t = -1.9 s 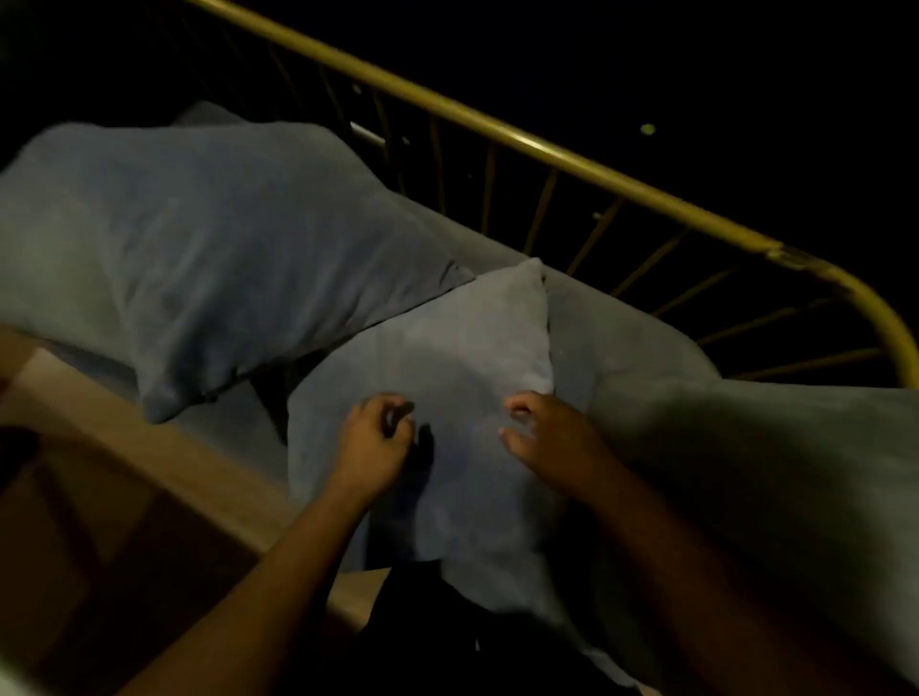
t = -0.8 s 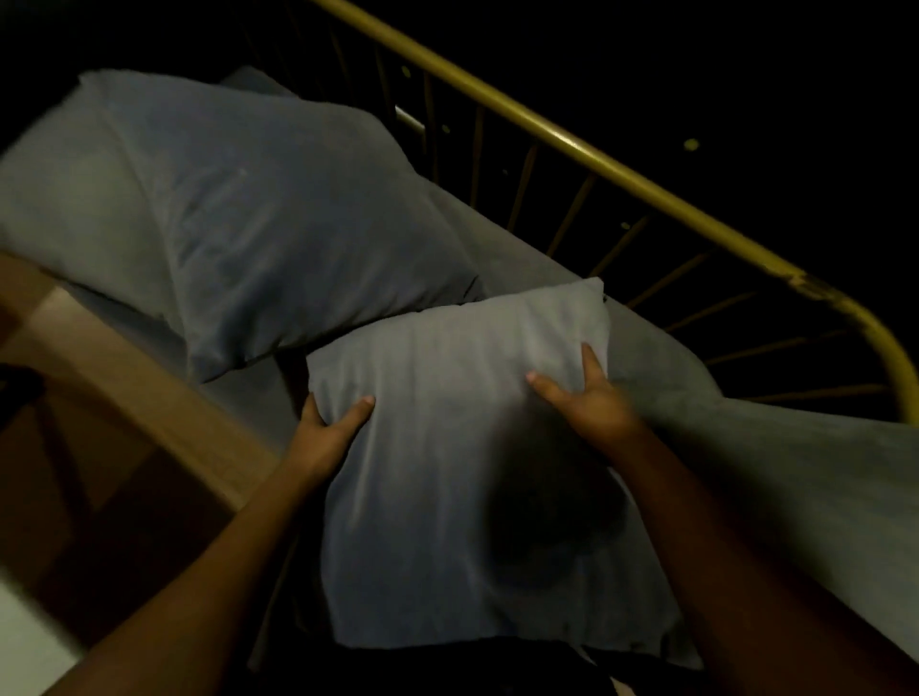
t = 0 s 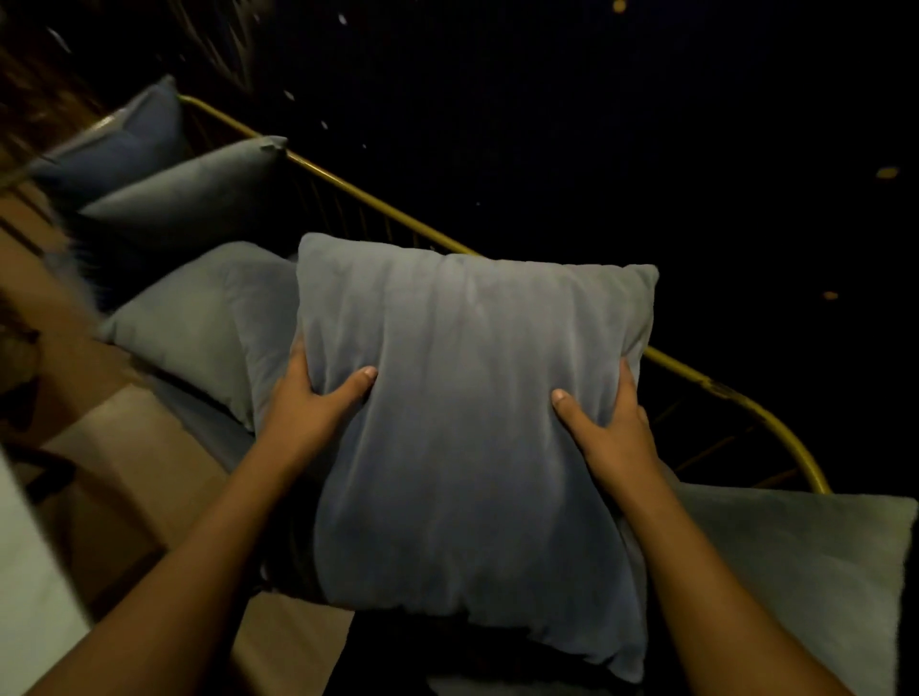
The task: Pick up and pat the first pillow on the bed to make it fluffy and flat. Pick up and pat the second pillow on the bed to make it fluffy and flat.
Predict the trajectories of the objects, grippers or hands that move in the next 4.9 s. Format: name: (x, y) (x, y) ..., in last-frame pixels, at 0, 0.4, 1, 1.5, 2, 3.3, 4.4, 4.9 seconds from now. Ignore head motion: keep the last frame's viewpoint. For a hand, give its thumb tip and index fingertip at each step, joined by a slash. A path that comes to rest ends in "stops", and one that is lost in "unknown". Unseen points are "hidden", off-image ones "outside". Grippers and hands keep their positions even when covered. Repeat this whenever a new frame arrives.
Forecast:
blue velvet pillow: (474, 438) (347, 310) (323, 302) (306, 282) stops
gray-green velvet pillow: (804, 581) (804, 581) (804, 581) (804, 581) (804, 581) (730, 596) (575, 540) (577, 568)
left hand: (373, 368)/(316, 322) (242, 214)/(195, 196) (274, 239)/(250, 214) (471, 347)/(475, 345) (686, 581)/(692, 555) (606, 500)/(597, 529) (526, 484)/(502, 456) (520, 514)/(500, 468)
right hand: (551, 388)/(620, 347) (373, 231)/(434, 216) (330, 241)/(367, 224) (495, 365)/(530, 352) (777, 598)/(889, 596) (750, 563)/(868, 573) (639, 578)/(687, 595) (660, 598)/(700, 640)

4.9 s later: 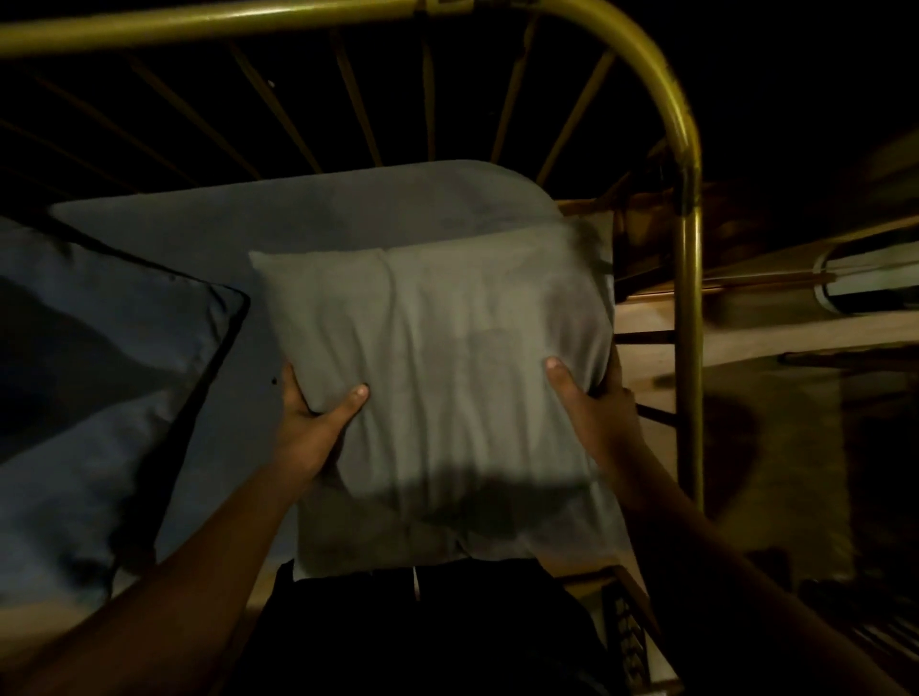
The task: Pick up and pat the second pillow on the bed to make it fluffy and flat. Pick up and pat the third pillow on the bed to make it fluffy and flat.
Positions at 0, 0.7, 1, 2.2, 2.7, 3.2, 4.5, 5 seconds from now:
blue velvet pillow: outside outside outside outside outside (412, 87) (332, 224) (332, 224)
gray-blue zippered pillow: (86, 387) (86, 387) (86, 387) (86, 387) (86, 387) (86, 387) (86, 387) outside
left hand: (362, 390)/(304, 356) (201, 413)/(188, 369) outside outside outside (291, 189)/(216, 137) outside outside
right hand: (546, 359)/(601, 343) (242, 382)/(285, 335) outside outside outside (504, 183)/(614, 78) outside outside

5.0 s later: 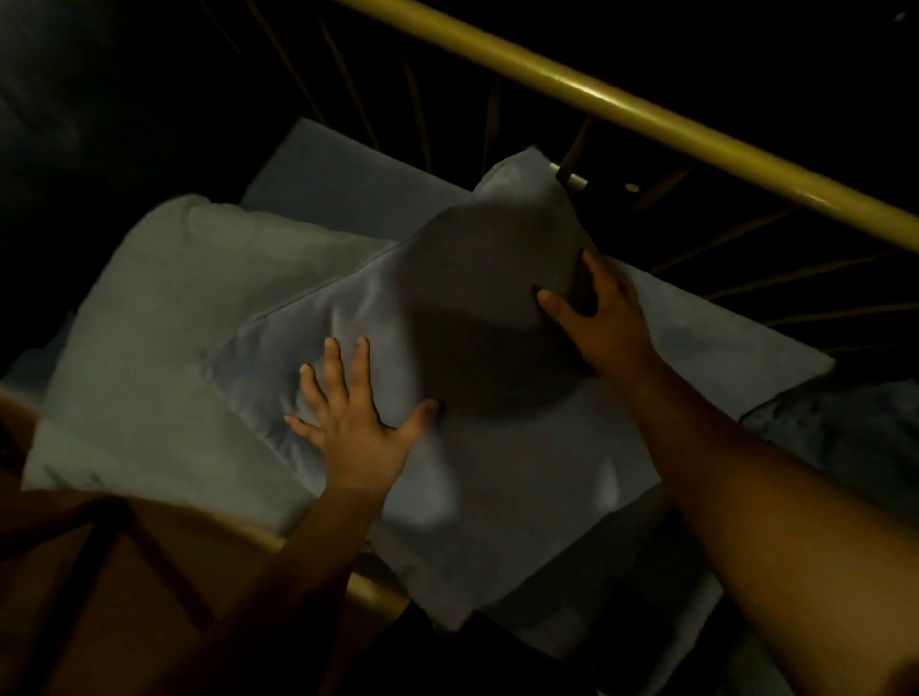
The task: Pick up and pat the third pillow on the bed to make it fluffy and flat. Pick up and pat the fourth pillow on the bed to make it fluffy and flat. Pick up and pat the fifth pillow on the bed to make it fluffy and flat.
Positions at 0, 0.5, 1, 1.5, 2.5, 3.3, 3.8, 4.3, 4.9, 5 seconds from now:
gray-blue zippered pillow: (459, 395) (460, 396) (623, 480) outside outside stops
gray-green pillow with white tag: (151, 359) (151, 359) (151, 359) (151, 359) (151, 359) (313, 382) (330, 385) (460, 436) (413, 450) (415, 452)
left hand: (434, 399)/(359, 337) (392, 432)/(292, 424) (498, 540)/(305, 430) outside outside (160, 338)/(121, 305) (154, 328)/(120, 298) (356, 389)/(316, 335) (337, 419)/(291, 362) (334, 419)/(288, 364)
right hand: (539, 291)/(586, 252) (576, 339)/(619, 282) outside unknown

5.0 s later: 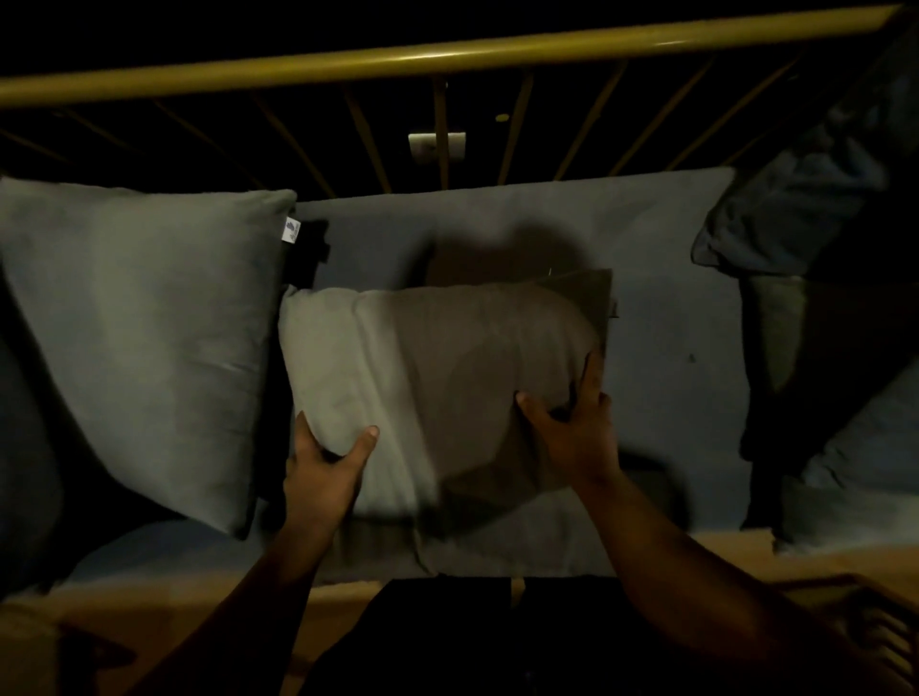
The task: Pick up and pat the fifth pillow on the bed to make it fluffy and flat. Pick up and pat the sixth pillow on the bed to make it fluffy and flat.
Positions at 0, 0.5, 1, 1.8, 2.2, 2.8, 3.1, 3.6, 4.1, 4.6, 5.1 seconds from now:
gray-blue zippered pillow: (876, 438) (876, 438) (876, 438) (876, 438) (876, 438) outside outside outside (446, 10) (418, 102) (427, 128)
gray-green pillow with white tag: (452, 428) (437, 431) (409, 431) (422, 432) stops
left hand: (373, 423)/(310, 408) (340, 420)/(306, 429) (320, 417)/(258, 418) (636, 336)/(621, 295) outside outside outside outside/(903, 98) (267, 95)/(81, 7) (258, 133)/(139, 67) (270, 145)/(94, 21)
right hand: (516, 394)/(597, 352) (495, 411)/(564, 358) (449, 415)/(530, 364) (705, 344)/(725, 303) outside outside outside outside (635, 138)/outside (471, 175)/(599, 87) (497, 131)/outside

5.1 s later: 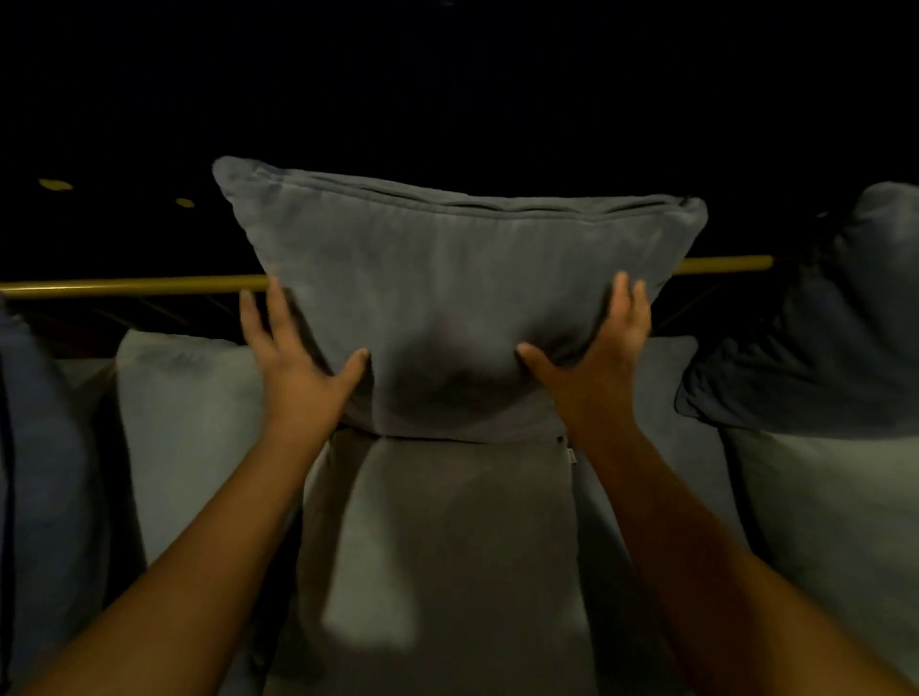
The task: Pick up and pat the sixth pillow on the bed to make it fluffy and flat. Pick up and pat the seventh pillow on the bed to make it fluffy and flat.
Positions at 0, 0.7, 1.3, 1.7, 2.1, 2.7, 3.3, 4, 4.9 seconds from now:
gray-blue zippered pillow: (459, 309) (312, 387) stops
blue zippered velvet pillow: (43, 481) (43, 481) (34, 519) (108, 534) (146, 510) (61, 504) (192, 480) (393, 433) (457, 458)
left hand: (367, 344)/(279, 278) (316, 462)/(288, 402) (56, 452)/(42, 403) outside outside outside outside (170, 438)/(194, 431) (313, 492)/(279, 435)
right hand: (520, 342)/(613, 274) (402, 403)/(411, 366) (120, 488)/(159, 443) outside outside/(22, 407) outside (8, 596)/(146, 448) (510, 475)/(600, 415) (531, 491)/(639, 445)

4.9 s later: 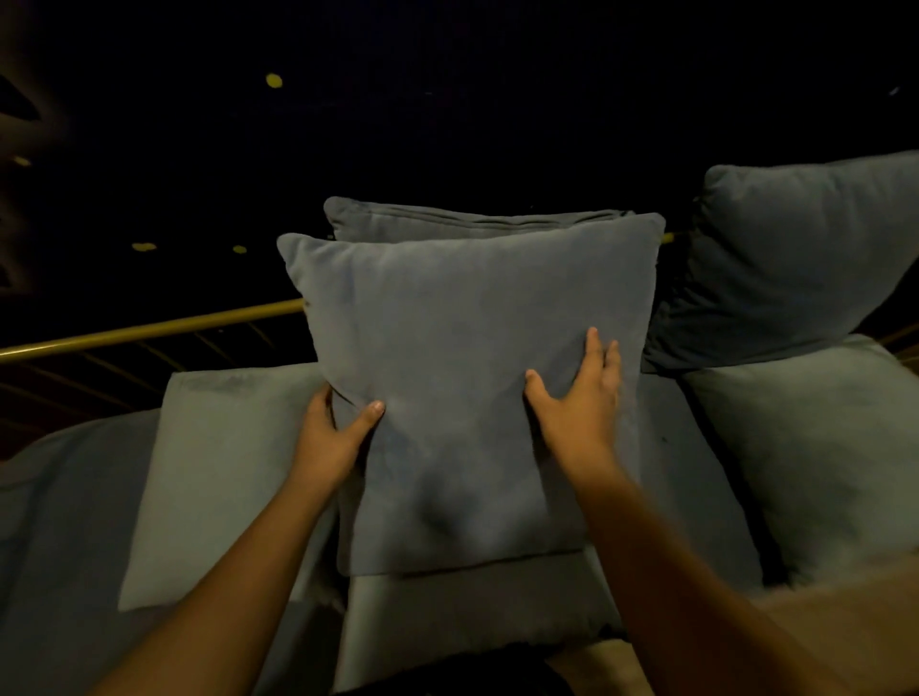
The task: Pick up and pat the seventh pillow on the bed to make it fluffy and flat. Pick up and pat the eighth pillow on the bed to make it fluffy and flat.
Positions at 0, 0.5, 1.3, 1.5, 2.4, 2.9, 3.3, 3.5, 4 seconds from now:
blue zippered velvet pillow: (474, 395) (387, 475) stops
plump gray-green pillow with white tag: (230, 474) (230, 474) (323, 493) (310, 491) (71, 599) (53, 616) (19, 621) stops
left hand: (383, 401)/(348, 378) (197, 491)/(196, 478) (192, 463)/(164, 453) (182, 455)/(157, 453) outside outside (10, 520)/(5, 499) (60, 486)/(67, 461) (336, 400)/(313, 359)
right hand: (530, 368)/(592, 328) (236, 488)/(251, 469) (279, 427)/(332, 401) (270, 424)/(327, 399) outside/(65, 532) (9, 614)/(68, 545) (59, 518)/(92, 483) (89, 476)/(113, 449) (427, 406)/(435, 382)

